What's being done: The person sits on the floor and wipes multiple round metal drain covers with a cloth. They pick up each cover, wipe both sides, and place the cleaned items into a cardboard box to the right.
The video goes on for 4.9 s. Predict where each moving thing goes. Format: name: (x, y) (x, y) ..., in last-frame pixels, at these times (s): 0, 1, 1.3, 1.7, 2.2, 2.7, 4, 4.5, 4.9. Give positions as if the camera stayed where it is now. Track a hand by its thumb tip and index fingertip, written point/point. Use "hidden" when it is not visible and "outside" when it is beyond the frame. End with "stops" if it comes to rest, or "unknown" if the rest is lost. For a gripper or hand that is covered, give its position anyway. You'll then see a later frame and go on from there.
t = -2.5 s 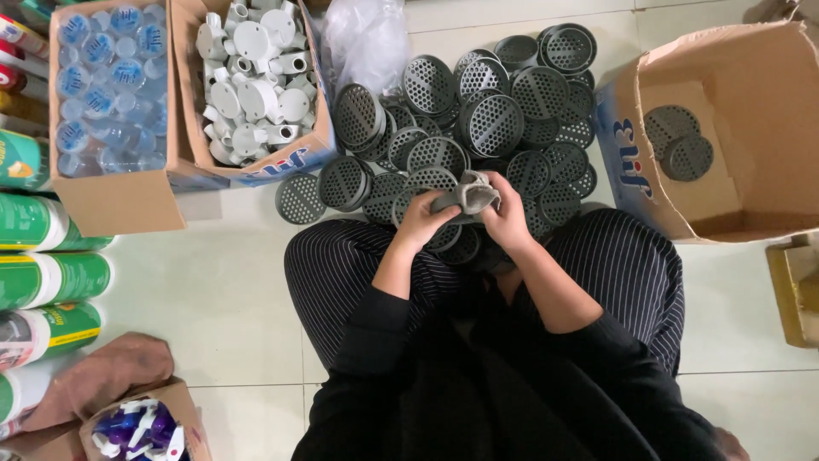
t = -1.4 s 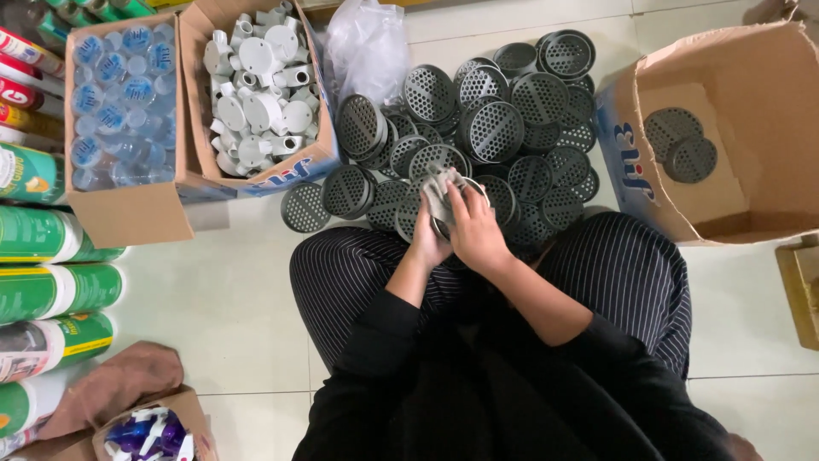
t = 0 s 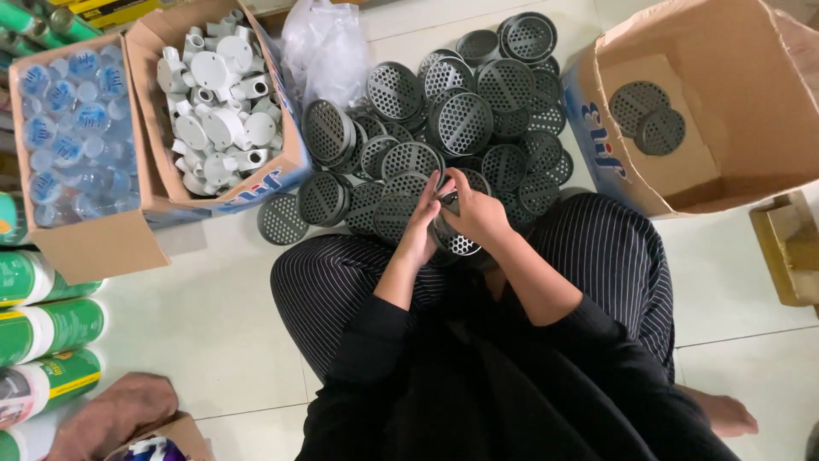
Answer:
gray wiping cloth: (448, 202) (497, 155) (413, 218) (418, 208) (436, 176) (431, 187) (440, 200) (454, 220) (434, 188)
round gray perforated drain cover: (454, 224) (598, 185) (649, 171) stops
round gray perforated drain cover: (283, 219) (283, 219) (283, 219) (325, 189) (410, 183) (425, 200) (428, 215) (428, 199) (423, 209)
stack of gray perforated drain covers: (322, 199) (322, 199) (322, 199) (354, 183) (353, 173) stops
left hand: (435, 197)/(434, 171) (303, 215)/(304, 229) (315, 225)/(317, 237) (352, 225)/(347, 212) (417, 206)/(405, 186) (418, 205)/(427, 192) (445, 226)/(441, 206) (435, 218)/(431, 209) (433, 216)/(426, 209)
right hand: (441, 209)/(450, 181) (490, 141)/(476, 147) (420, 198)/(412, 192) (429, 189)/(421, 183) (443, 183)/(449, 158) (433, 197)/(428, 184) (429, 206)/(430, 193) (452, 173)/(439, 183) (431, 202)/(427, 185)

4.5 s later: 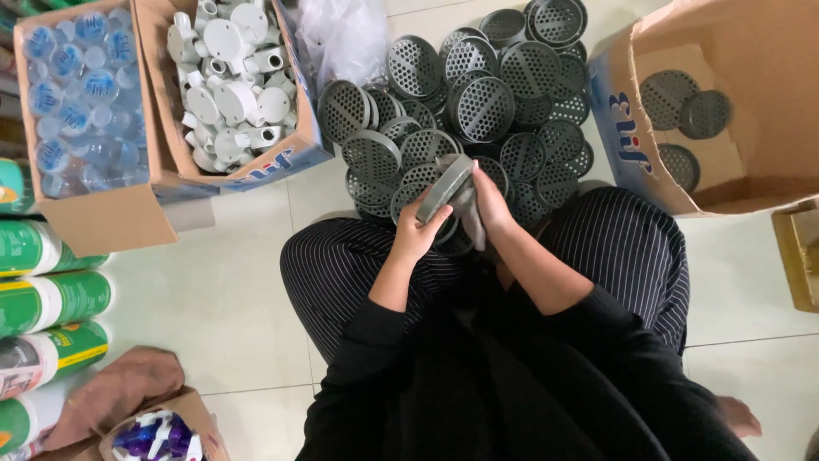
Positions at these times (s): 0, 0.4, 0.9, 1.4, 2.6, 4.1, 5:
gray wiping cloth: (470, 211) (454, 178) (470, 210) (430, 194) (436, 182) (416, 206) (415, 214)
round gray perforated drain cover: (444, 188) (439, 198) (443, 188) (430, 205) (433, 179) (423, 184) (422, 184)
left hand: (451, 208)/(446, 199) (448, 206)/(442, 199) (448, 207)/(443, 205) (444, 210)/(443, 221) (392, 185)/(432, 167) (367, 167)/(414, 161) (368, 173)/(415, 162)
right hand: (472, 162)/(456, 172) (449, 192)/(446, 174) (465, 161)/(451, 168) (430, 213)/(426, 193) (437, 195)/(416, 182) (419, 217)/(407, 205) (421, 224)/(406, 215)

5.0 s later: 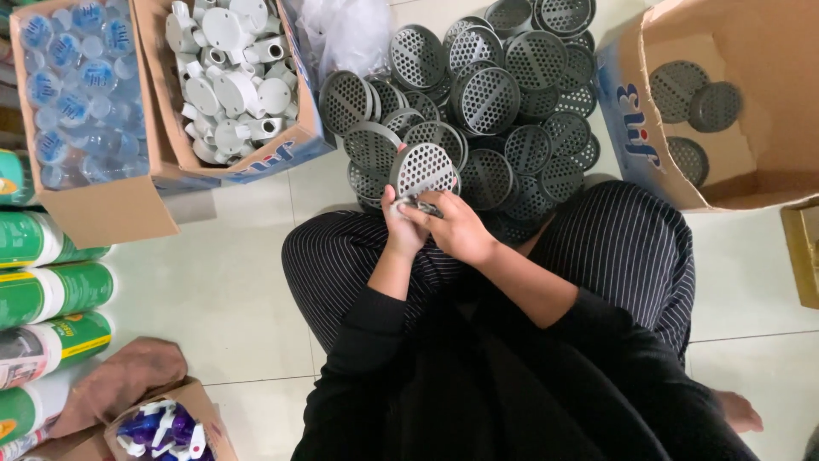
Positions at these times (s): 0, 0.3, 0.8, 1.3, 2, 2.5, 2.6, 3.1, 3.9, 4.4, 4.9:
gray wiping cloth: (416, 206) (440, 170) (435, 179) (454, 186) (450, 169) (413, 204) (430, 182) (464, 170) (469, 174) (416, 209) (449, 177)
round gray perforated drain cover: (424, 177) (412, 183) (415, 179) (415, 182) (425, 187) (422, 180) (425, 180) (436, 189) (439, 191) (421, 180) (437, 193)
left hand: (368, 165)/(416, 153) (369, 186)/(389, 145) (374, 185)/(390, 149) (369, 185)/(398, 153) (382, 179)/(421, 155) (371, 174)/(414, 162) (378, 174)/(419, 160) (399, 168)/(434, 154) (391, 173)/(416, 168) (382, 167)/(422, 155) (403, 168)/(436, 150)
right hand: (422, 216)/(407, 208) (458, 181)/(438, 160) (442, 192)/(420, 183) (460, 177)/(451, 159) (453, 180)/(436, 164) (419, 209)/(407, 201) (435, 190)/(426, 182) (457, 191)/(471, 150) (449, 159)/(455, 163) (417, 224)/(418, 207) (443, 176)/(437, 166)

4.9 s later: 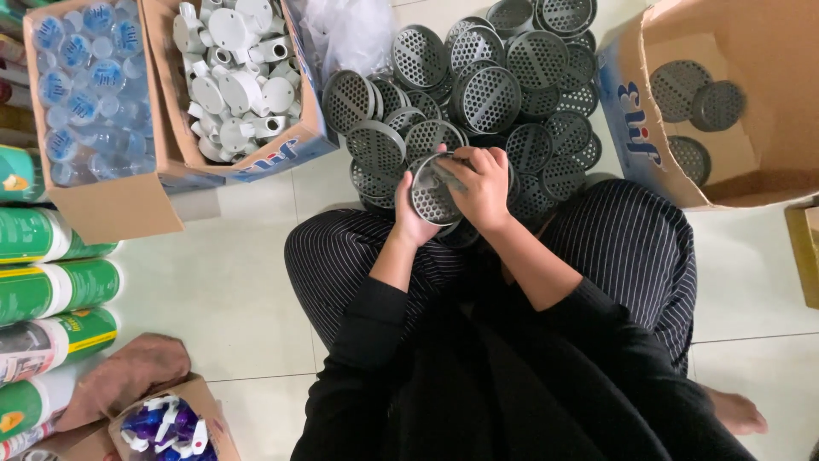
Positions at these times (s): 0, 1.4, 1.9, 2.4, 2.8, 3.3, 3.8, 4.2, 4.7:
gray wiping cloth: (450, 173) (431, 174) (436, 174) (433, 199) (505, 191) (632, 134) (522, 142) (421, 144) (434, 195)
round gray perforated drain cover: (439, 190) (431, 166) (441, 169) (436, 172) (478, 167) (689, 89) hidden hidden hidden
round gray perforated drain cover: hidden hidden hidden hidden (425, 203) (435, 188) (442, 186) (449, 169) (447, 176)
left hand: (405, 165)/(438, 147) (393, 143)/(435, 135) (399, 139)/(444, 140) (399, 153)/(439, 132) (425, 158)/(450, 140) (412, 185)/(426, 166) (428, 166)/(424, 172) (403, 157)/(435, 148) (396, 148)/(441, 126)
right hand: (445, 171)/(438, 162) (368, 435)/(358, 429) (428, 202)/(412, 178) (439, 197)/(423, 198) (495, 166)/(512, 166) (694, 116)/(660, 92) (527, 142)/(548, 119) (440, 188)/(424, 160) (440, 194)/(426, 203)

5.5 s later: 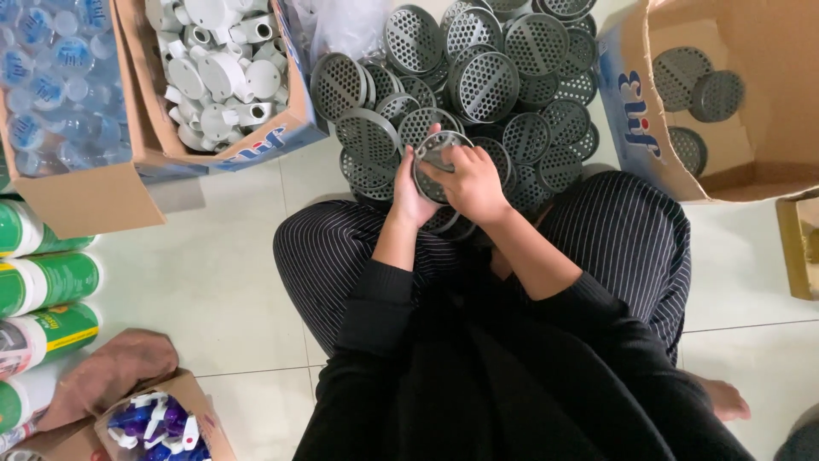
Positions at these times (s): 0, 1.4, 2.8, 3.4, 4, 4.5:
gray wiping cloth: (433, 156) (427, 189) (501, 182) (503, 120) (464, 156) (475, 133)
round gray perforated drain cover: (443, 166) (433, 165) (482, 205) (459, 150) (459, 163) (481, 167)
left hand: (408, 141)/(436, 125) (397, 153)/(416, 126) (494, 228)/(468, 157) (436, 155)/(423, 147) (468, 190)/(467, 188) (482, 186)/(482, 167)
right hand: (441, 167)/(422, 170) (446, 187)/(421, 185) (462, 139)/(463, 148) (496, 121)/(490, 147) (454, 158)/(465, 160) (484, 117)/(452, 128)

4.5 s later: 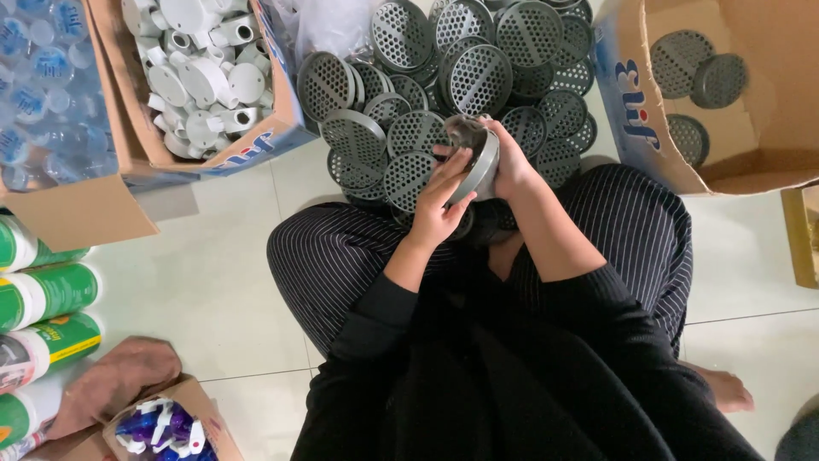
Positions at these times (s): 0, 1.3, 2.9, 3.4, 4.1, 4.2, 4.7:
gray wiping cloth: (468, 133) (420, 173) (422, 151) (519, 119) (404, 203) (409, 191) (421, 180)
round gray perforated drain cover: (476, 169) (411, 152) (440, 177) (442, 171) (427, 161) (436, 161) (441, 167)
left hand: (477, 188)/(477, 169) (396, 157)/(394, 131) (407, 165)/(443, 147) (399, 161)/(437, 126) (387, 153)/(420, 142) (392, 153)/(427, 136) (401, 166)/(435, 131)
right hand: (478, 116)/(445, 128) (435, 173)/(414, 164) (433, 159)/(421, 135) (505, 143)/(531, 130) (407, 210)/(396, 190) (417, 195)/(407, 177) (414, 195)/(424, 184)

